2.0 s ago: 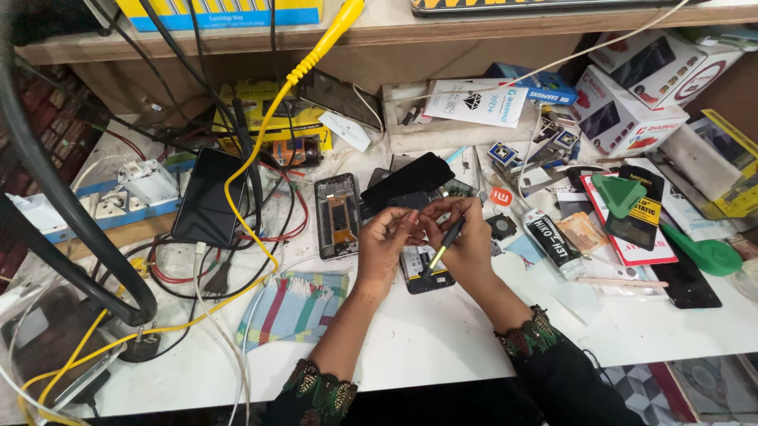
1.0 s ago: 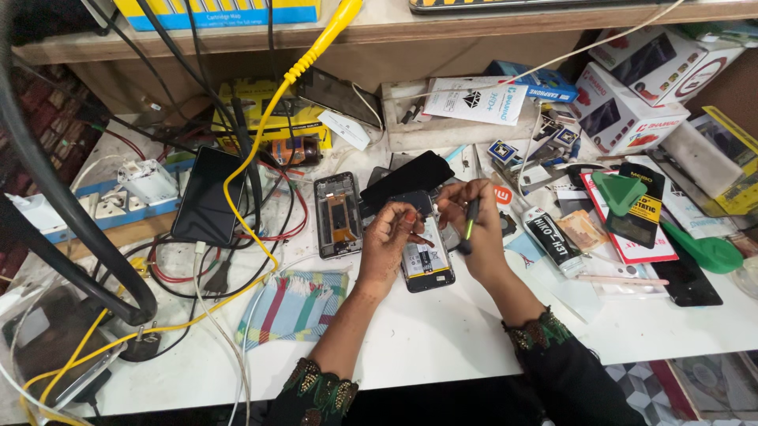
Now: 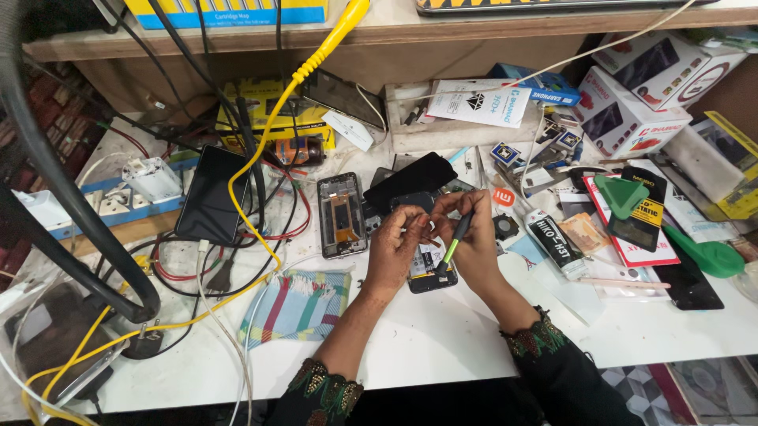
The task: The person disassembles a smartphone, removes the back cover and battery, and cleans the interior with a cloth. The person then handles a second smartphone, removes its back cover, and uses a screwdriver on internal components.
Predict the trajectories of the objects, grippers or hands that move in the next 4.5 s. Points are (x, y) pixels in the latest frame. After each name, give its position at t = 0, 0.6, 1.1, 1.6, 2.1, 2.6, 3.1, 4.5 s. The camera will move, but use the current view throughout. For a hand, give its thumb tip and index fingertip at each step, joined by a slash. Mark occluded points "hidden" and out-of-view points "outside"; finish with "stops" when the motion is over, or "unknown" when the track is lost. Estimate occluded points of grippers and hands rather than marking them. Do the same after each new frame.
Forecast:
black and green screwdriver: (454, 243) (486, 236) (418, 277) (424, 276) (461, 232) (455, 241) (454, 248) (437, 281)
small phone part with flex cable: (429, 231) (413, 227) (387, 205) (391, 208) (418, 220) (418, 234) (419, 227) (391, 224)
left hand: (425, 220)/(428, 218) (406, 211)/(413, 210) (373, 195)/(380, 196) (379, 197)/(386, 198) (411, 215)/(414, 216) (413, 214)/(419, 225) (411, 218)/(416, 227) (385, 204)/(397, 197)
right hand: (437, 218)/(461, 210) (459, 214)/(485, 201) (392, 266)/(413, 249) (397, 260)/(416, 246) (432, 209)/(453, 208) (426, 224)/(454, 211) (427, 228)/(449, 214) (396, 270)/(423, 257)

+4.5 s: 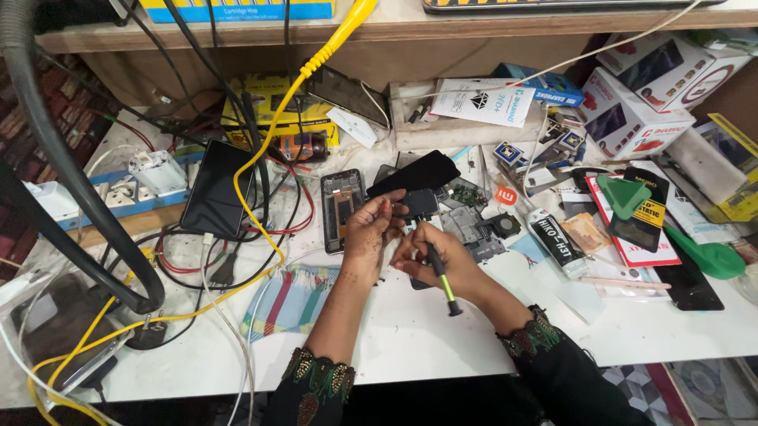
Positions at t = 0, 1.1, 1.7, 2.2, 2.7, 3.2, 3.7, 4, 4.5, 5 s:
black and green screwdriver: (442, 278) (462, 239) (470, 234) (477, 233) (471, 239) (480, 226) (471, 234) (455, 244) (455, 244) (449, 245)
small phone part with flex cable: (396, 221) (420, 223) (423, 221) (422, 221) (421, 219) (421, 221) (427, 219) stops
left hand: (390, 201)/(402, 194) (404, 205)/(415, 211) (421, 214)/(423, 223) (405, 207)/(410, 225) (405, 203)/(420, 234) (412, 208)/(419, 222) (419, 214)/(424, 221) (419, 214)/(423, 217) (422, 215)/(418, 203) (417, 215)/(415, 203)
right hand: (401, 266)/(428, 254) (432, 216)/(459, 209) (429, 216)/(458, 209) (434, 213)/(464, 207) (432, 215)/(462, 208) (456, 198)/(479, 200) (443, 212)/(468, 203) (440, 212)/(462, 208) (441, 210)/(466, 210) (434, 213)/(457, 212)

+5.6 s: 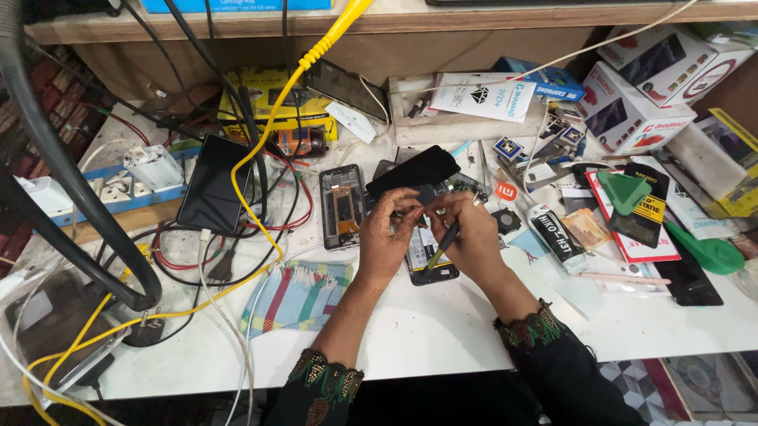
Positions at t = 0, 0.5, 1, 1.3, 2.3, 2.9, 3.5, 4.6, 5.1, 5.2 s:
black and green screwdriver: (441, 248) (447, 247) (442, 248) (447, 249) (494, 280) (488, 290) stops
left hand: (418, 211)/(415, 193) (421, 213)/(410, 190) (424, 211)/(412, 186) (416, 206)/(402, 182) (424, 212)/(404, 187) (418, 210)/(401, 186) (422, 214)/(401, 189) (426, 216)/(404, 186) (419, 210)/(393, 181) (419, 210)/(392, 182)
right hand: (431, 217)/(453, 217) (432, 219)/(454, 214) (431, 215)/(452, 212) (434, 213)/(456, 211) (505, 242)/(505, 237) (475, 241)/(467, 226) (432, 218)/(433, 210) (437, 220)/(433, 218) (430, 233)/(446, 235) (418, 251)/(441, 248)

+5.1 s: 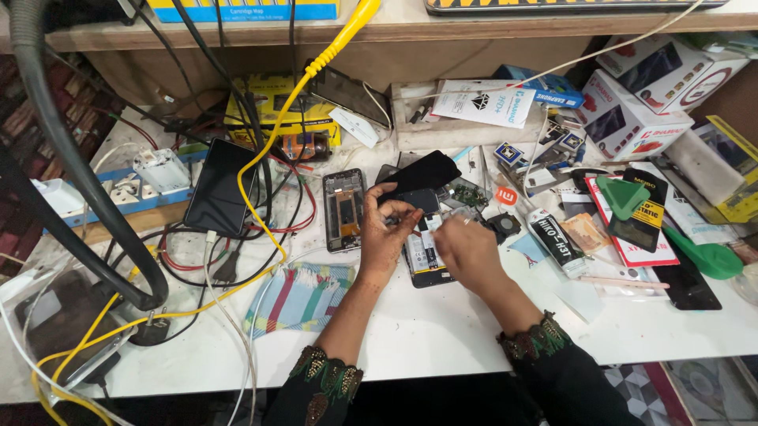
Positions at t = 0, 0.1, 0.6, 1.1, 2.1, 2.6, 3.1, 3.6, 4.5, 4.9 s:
small phone part with flex cable: (419, 220) (420, 219) (425, 223) (430, 222) (415, 215) (424, 214) (435, 217) (418, 226) stops
left hand: (419, 213)/(395, 185) (420, 213)/(394, 185) (424, 219)/(402, 191) (433, 218)/(412, 187) (373, 197)/(398, 202) (380, 199)/(409, 197) (396, 198)/(416, 196) (413, 206)/(405, 206) (422, 211)/(410, 201) (422, 212)/(412, 202)
right hand: (430, 235)/(445, 237) (418, 253)/(440, 250) (438, 228)/(440, 222) (440, 226)/(470, 210) (431, 229)/(430, 217) (430, 223)/(440, 209) (442, 213)/(455, 198) (514, 198)/(523, 184) (514, 222)/(528, 210) (526, 211)/(535, 203)

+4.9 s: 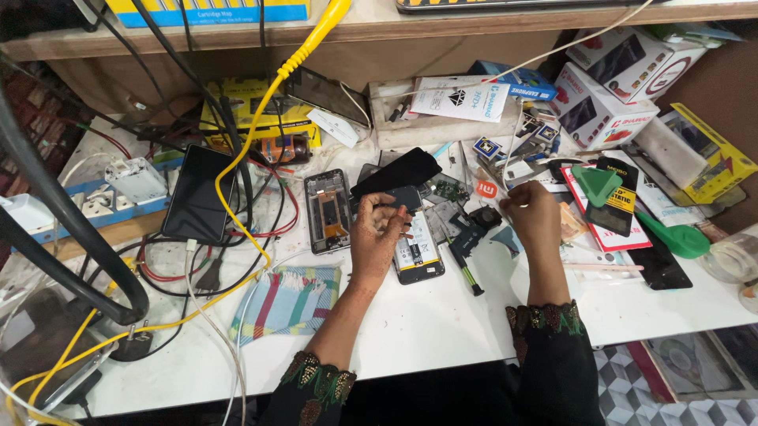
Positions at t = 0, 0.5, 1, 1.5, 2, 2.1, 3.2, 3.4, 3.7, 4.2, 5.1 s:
folded plaid cloth: (287, 303) (287, 303) (287, 303) (287, 303) (287, 303) (287, 303) (283, 297) (291, 269) (305, 259) (357, 238) (442, 196)
small phone part with flex cable: (405, 227) (400, 230) (394, 224) (397, 227) (383, 220) hidden hidden hidden hidden hidden hidden
left hand: (404, 212)/(394, 201) (395, 206)/(403, 219) (393, 214)/(384, 195) (382, 205)/(383, 196) (388, 206)/(379, 199) (377, 202)/(370, 195) (324, 298)/(304, 284) (280, 282)/(286, 283) (256, 274)/(270, 260) (307, 239)/(320, 230) (393, 205)/(393, 200)
right hand: (506, 205)/(514, 196) (453, 204)/(456, 200) (430, 224)/(432, 218) (427, 222)/(440, 225) (422, 228)/(437, 230) (422, 228)/(437, 231) (415, 242)/(427, 241) (414, 241)/(423, 234) (414, 243)/(420, 235) (419, 252)/(418, 233) (464, 198)/(455, 189)

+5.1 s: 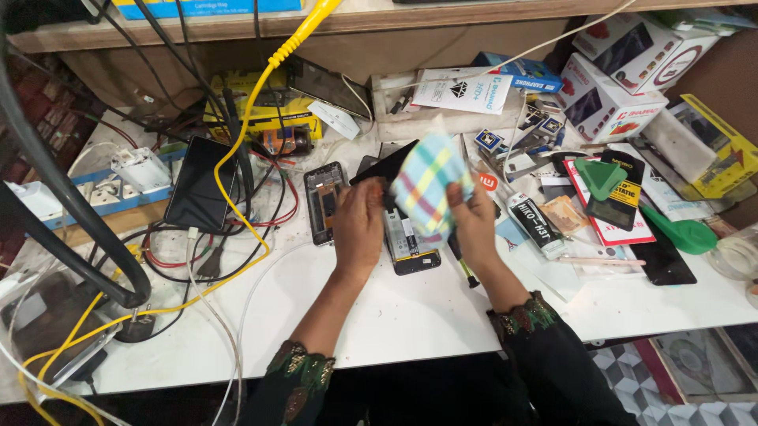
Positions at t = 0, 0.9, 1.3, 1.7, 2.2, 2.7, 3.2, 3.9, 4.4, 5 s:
folded plaid cloth: (431, 183) (630, 209) (580, 226) stops
opened smartphone with exposed battery: (409, 234) (409, 234) (409, 234) (402, 226) (392, 221) (407, 207) (396, 205) (327, 188) (327, 188) (337, 191)
left hand: (379, 191)/(380, 187) (399, 209)/(395, 204) (398, 209)/(390, 218) (372, 203)/(373, 200) (340, 196)/(351, 197) (363, 198)/(369, 194) (363, 196)/(393, 201) (281, 188)/(300, 168) (282, 187)/(302, 165) (294, 187)/(315, 169)
right hand: (451, 186)/(444, 176) (652, 216)/(661, 203) (572, 206)/(585, 192) (396, 231)/(425, 178) (371, 239)/(397, 173) (395, 215)/(433, 169) (379, 214)/(413, 175) (391, 255)/(388, 208) (387, 248)/(390, 207) (470, 173)/(472, 160)

